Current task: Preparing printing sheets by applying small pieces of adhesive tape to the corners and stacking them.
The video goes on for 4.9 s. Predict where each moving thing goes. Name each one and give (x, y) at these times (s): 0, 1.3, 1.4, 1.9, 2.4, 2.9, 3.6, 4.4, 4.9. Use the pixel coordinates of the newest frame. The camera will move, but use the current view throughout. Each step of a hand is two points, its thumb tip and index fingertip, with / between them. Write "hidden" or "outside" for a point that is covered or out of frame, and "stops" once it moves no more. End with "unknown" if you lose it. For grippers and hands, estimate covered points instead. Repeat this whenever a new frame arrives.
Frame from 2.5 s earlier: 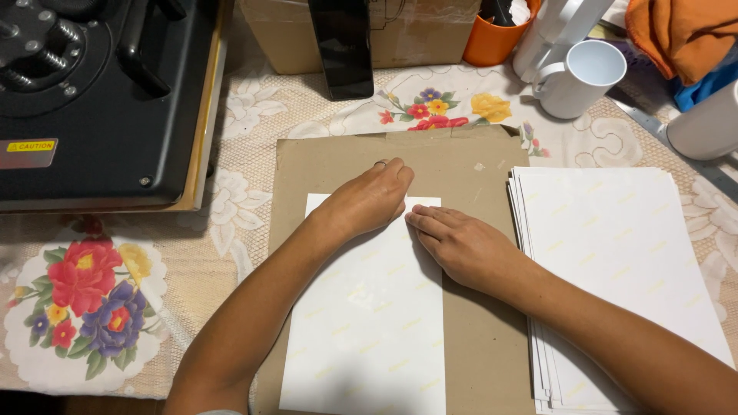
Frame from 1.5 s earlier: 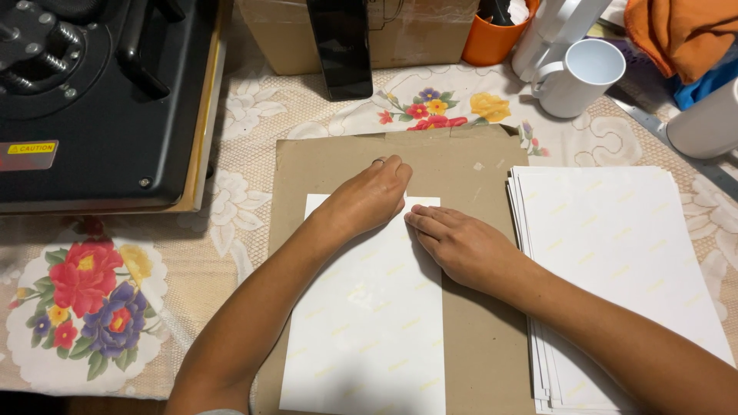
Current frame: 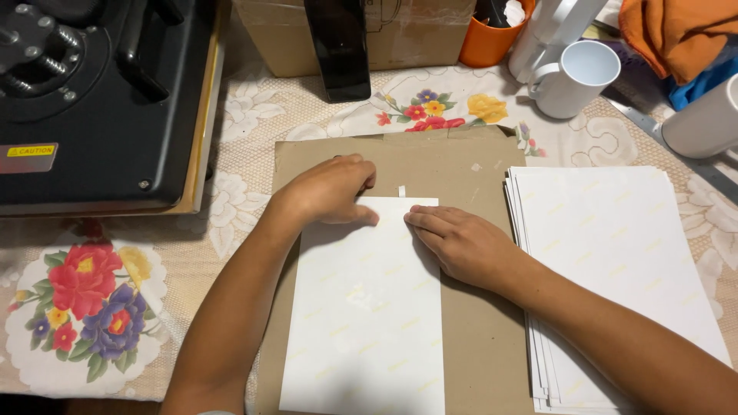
white printing sheet: (366, 302) (369, 303) (369, 301) (417, 266) (485, 211) (417, 292) (414, 299) stops
small piece of adhesive tape: (401, 191) (401, 191) (401, 188) (448, 114) (352, 101) (390, 177) (377, 190) stops
left hand: (372, 214)/(367, 190) (363, 244)/(363, 203) (361, 242)/(362, 199) (386, 205)/(357, 124) (351, 290)/(388, 201) (363, 208)/(361, 184) (364, 206)/(362, 203) (360, 199)/(357, 207) (359, 198)/(358, 207)
right hand: (430, 239)/(417, 228) (443, 207)/(446, 181) (442, 211)/(447, 179) (493, 228)/(490, 198) (354, 320)/(363, 256) (436, 179)/(431, 170) (386, 254)/(385, 227) stops

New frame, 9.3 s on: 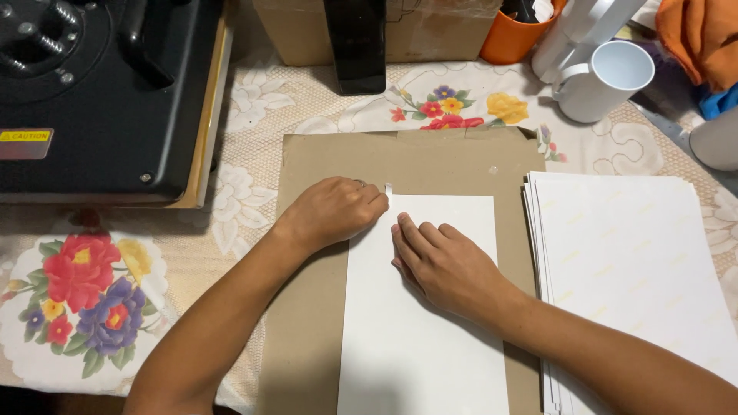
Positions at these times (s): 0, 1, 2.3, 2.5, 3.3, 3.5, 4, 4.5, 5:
left hand: (372, 197)/(367, 208) (372, 197)/(368, 209) (373, 196)/(370, 209) (372, 196)/(369, 207) (372, 197)/(369, 210) (377, 193)/(373, 207) (373, 199)/(376, 208) (385, 201)/(387, 207) (378, 192)/(383, 200)

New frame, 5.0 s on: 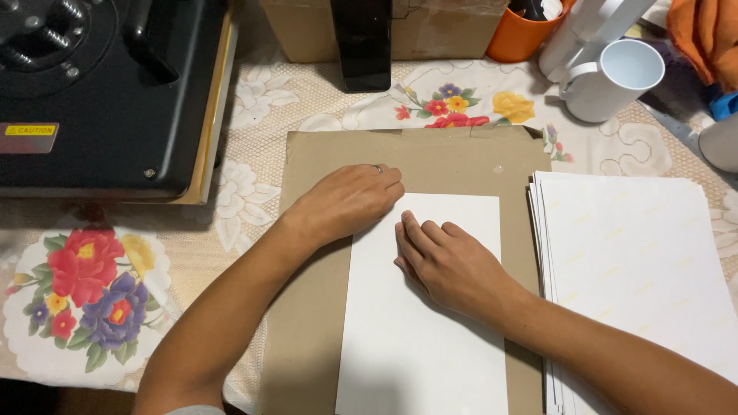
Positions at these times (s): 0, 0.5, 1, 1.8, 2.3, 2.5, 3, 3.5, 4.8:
left hand: (381, 189)/(386, 197) (389, 197)/(386, 209) (392, 198)/(384, 210) (387, 199)/(379, 207) (385, 194)/(378, 205) (383, 198)/(376, 208) (393, 197)/(383, 207) (394, 193)/(386, 203) (392, 185)/(389, 193)

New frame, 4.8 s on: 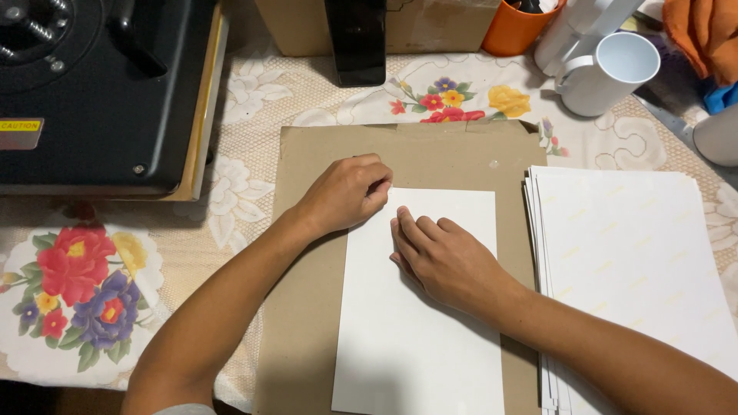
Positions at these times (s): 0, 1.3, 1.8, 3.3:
small piece of adhesive tape: (391, 187) (391, 182) (376, 152) (447, 243)
left hand: (387, 181)/(385, 190) (386, 173)/(387, 180) (368, 145)/(372, 148) (434, 250)/(437, 238)
right hand: (397, 259)/(396, 231) (396, 258)/(396, 230) (396, 257)/(396, 228) (694, 298)/(706, 283)

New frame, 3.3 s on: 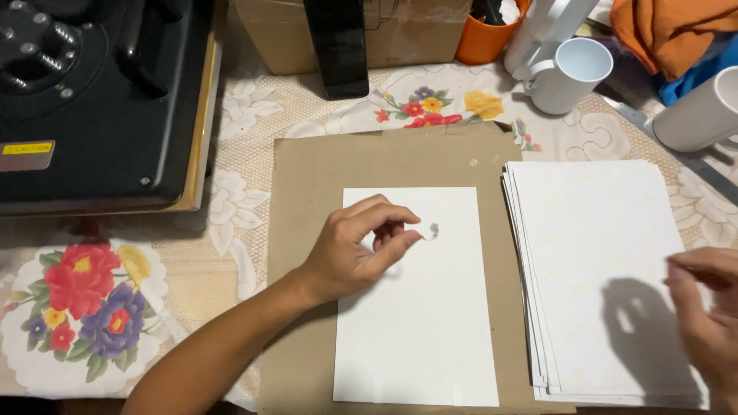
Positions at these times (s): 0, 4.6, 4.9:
white printing sheet: (414, 288) (408, 294) (380, 253)
left hand: (417, 241)/(418, 230) (355, 218)/(346, 192) (308, 189)/(315, 164)

